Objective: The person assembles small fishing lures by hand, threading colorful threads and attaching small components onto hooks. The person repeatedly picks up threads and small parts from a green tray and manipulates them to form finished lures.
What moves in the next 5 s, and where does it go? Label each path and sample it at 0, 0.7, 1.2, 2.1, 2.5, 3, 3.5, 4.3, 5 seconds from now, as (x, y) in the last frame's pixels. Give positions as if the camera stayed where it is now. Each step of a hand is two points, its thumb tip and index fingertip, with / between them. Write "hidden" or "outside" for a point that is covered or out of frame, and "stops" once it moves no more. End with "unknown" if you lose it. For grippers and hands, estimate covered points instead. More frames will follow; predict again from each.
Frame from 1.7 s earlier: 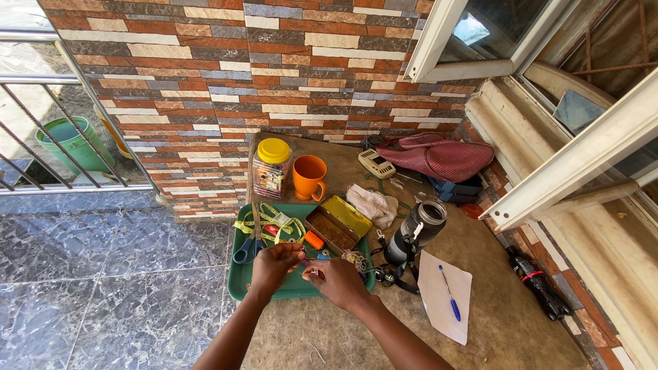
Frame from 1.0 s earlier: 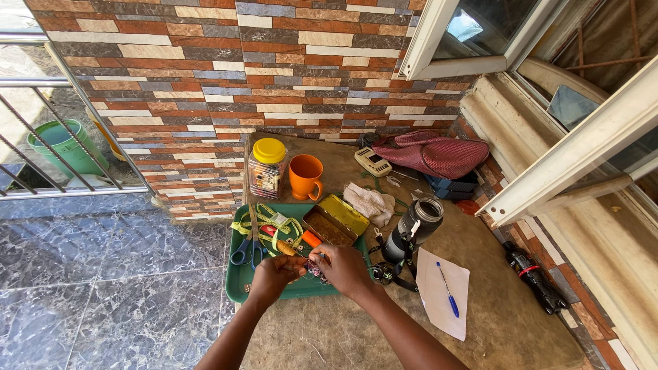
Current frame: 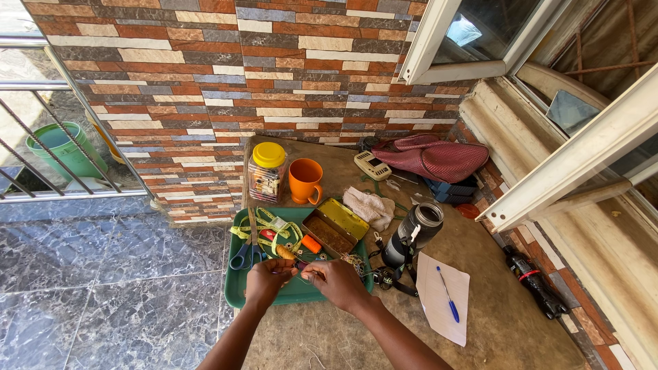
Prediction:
left hand: (296, 272)/(290, 266) (306, 267)/(306, 262) (297, 261)/(295, 255) (304, 270)/(304, 261) (295, 260)/(294, 254) (292, 266)/(288, 260) (300, 283)/(301, 274) (294, 270)/(294, 263) (298, 281)/(302, 270)
right hand: (302, 276)/(303, 274) (311, 263)/(312, 260) (302, 276)/(302, 272) (310, 257)/(312, 256) (300, 273)/(302, 269) (295, 278)/(293, 274) (305, 263)/(309, 263) (294, 284)/(295, 281) (304, 267)/(307, 267)

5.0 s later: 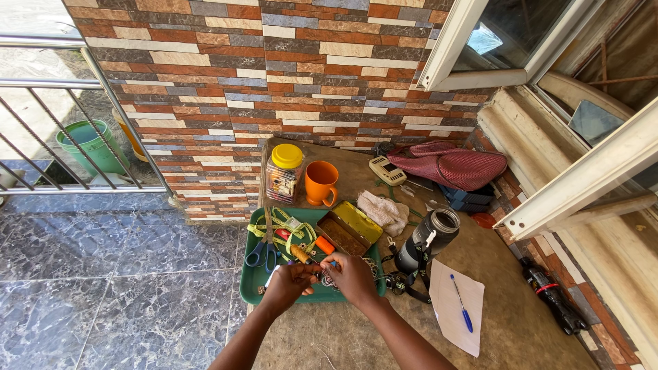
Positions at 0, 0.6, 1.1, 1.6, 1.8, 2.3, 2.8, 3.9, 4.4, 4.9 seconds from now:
left hand: (315, 278)/(318, 268) (312, 269)/(309, 261) (312, 280)/(315, 269) (317, 268)/(319, 262) (313, 265)/(313, 259) (314, 279)/(315, 272) (312, 269)/(315, 262) (319, 287)/(321, 277) (312, 268)/(315, 262) (310, 270)/(306, 262)
right hand: (322, 265)/(324, 265) (313, 281)/(314, 277) (320, 266)/(324, 267) (325, 270)/(330, 270) (316, 281)/(319, 280) (320, 268)/(321, 267) (324, 274)/(326, 274) (328, 269)/(329, 267) (324, 275)/(327, 277) (317, 280)/(319, 275)

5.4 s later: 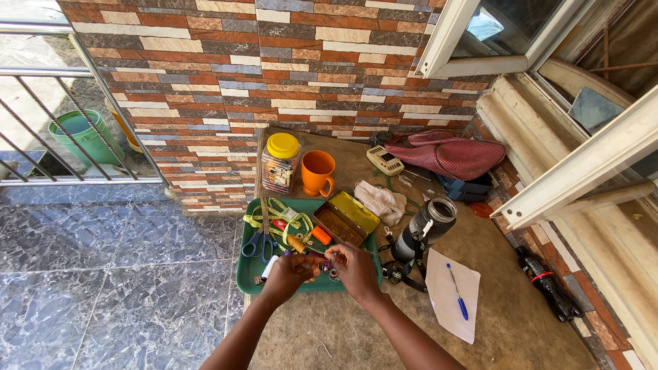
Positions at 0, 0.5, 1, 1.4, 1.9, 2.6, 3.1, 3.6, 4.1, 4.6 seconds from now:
left hand: (318, 270)/(321, 261) (313, 263)/(311, 254) (316, 275)/(315, 267) (316, 269)/(317, 264) (309, 268)/(307, 258) (316, 274)/(317, 267) (312, 263)/(310, 256) (315, 282)/(312, 273) (300, 264)/(307, 265) (266, 249)/(267, 266)
right hand: (326, 256)/(329, 255) (313, 274)/(315, 271) (323, 267)/(323, 264) (322, 273)/(324, 270) (317, 277)/(317, 273) (324, 273)/(325, 267) (317, 278)/(318, 272) (320, 274)/(322, 270) (322, 273)/(321, 269) (337, 269)/(334, 262)

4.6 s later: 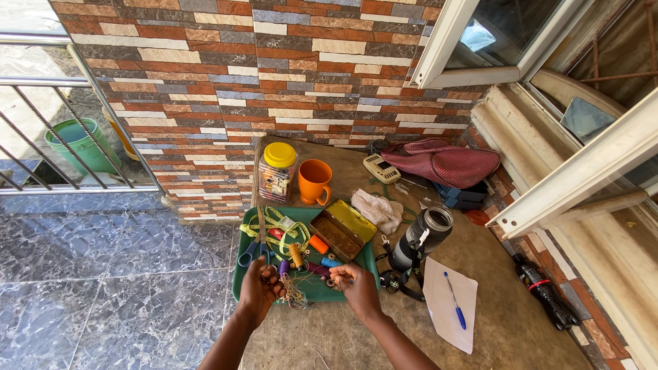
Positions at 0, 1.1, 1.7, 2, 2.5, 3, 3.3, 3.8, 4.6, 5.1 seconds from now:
tangled bundle of threads: (293, 293) (315, 280) (316, 269) (312, 267) (317, 275) (310, 266) (313, 266) (312, 263) (319, 266) (305, 262)
left hand: (263, 259)/(264, 276) (307, 268)/(295, 267) (284, 265)/(274, 266) (301, 259)/(290, 262) (302, 266)/(293, 265) (291, 263)/(281, 262) (296, 266)/(290, 265) (301, 264)/(287, 270) (297, 267)/(285, 261) (294, 260)/(283, 254)
right hand: (334, 279)/(331, 271) (324, 268)/(325, 266) (347, 270)/(343, 267) (319, 274)/(319, 266) (326, 266)/(325, 261) (323, 274)/(325, 272) (339, 265)/(341, 262) (329, 271)/(331, 272) (353, 263)/(353, 260) (352, 269)/(350, 256)

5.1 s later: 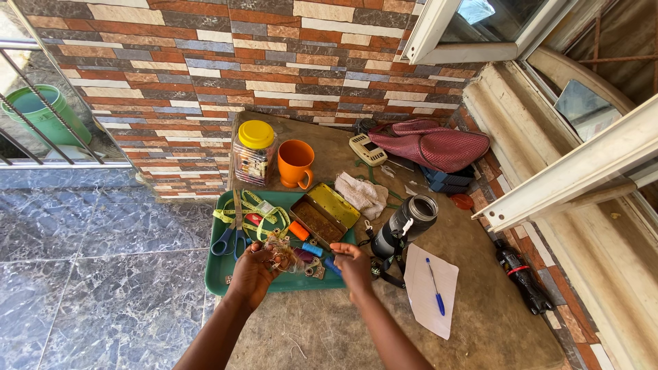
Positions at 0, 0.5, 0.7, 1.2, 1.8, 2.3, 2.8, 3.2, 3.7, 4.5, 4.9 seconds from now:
tangled bundle of threads: (282, 257) (293, 269) (293, 263) (294, 255) (304, 259) (330, 265) (349, 270) stops
small metal bobbin: hidden hidden hidden hidden hidden hidden hidden hidden (265, 242) (299, 259) (288, 243)
left hand: (271, 252)/(260, 246) (292, 264)/(277, 259) (288, 259)/(271, 259) (271, 241)/(257, 256) (246, 237)/(245, 248) (177, 203)/(176, 213) (285, 240)/(271, 246) (256, 233)/(266, 242) (266, 242)/(266, 235) (293, 267)/(295, 254) (286, 251)/(286, 239)
right hand: (334, 261)/(332, 247) (299, 274)/(301, 246) (305, 270)/(309, 239) (339, 260)/(338, 247) (327, 254)/(327, 251) (356, 258)/(357, 256) (279, 254)/(276, 223) (288, 249)/(286, 249) (280, 266)/(278, 263) (302, 241)/(305, 243) (293, 258)/(297, 260)

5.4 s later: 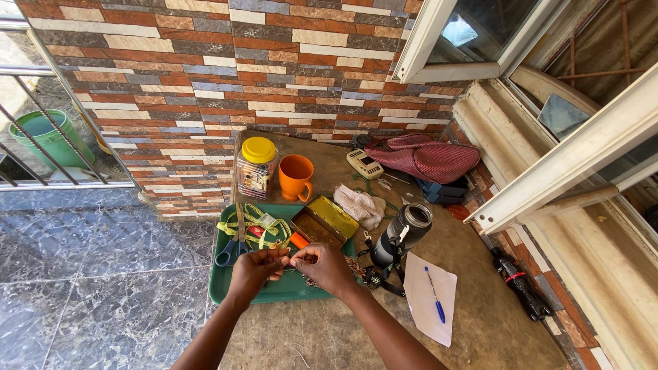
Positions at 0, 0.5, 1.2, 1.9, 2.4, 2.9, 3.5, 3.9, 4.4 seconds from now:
small metal bobbin: (287, 256) (293, 261) (286, 263) (294, 255) (282, 257) (300, 270) (287, 255) (293, 268) (296, 256)
left hand: (286, 262)/(285, 254) (290, 268)/(292, 260) (281, 269)/(281, 262) (291, 261)/(292, 253) (279, 267)/(277, 256) (293, 277)/(296, 269) (285, 261)/(282, 253) (288, 275)/(289, 265) (293, 261)/(294, 254)
right hand: (292, 263)/(294, 263) (301, 260)/(304, 260) (290, 272)/(291, 273) (300, 263)/(303, 263) (290, 272)/(291, 272) (305, 260)/(307, 261) (286, 281)/(287, 278) (300, 256)/(301, 256) (299, 260)/(299, 259)

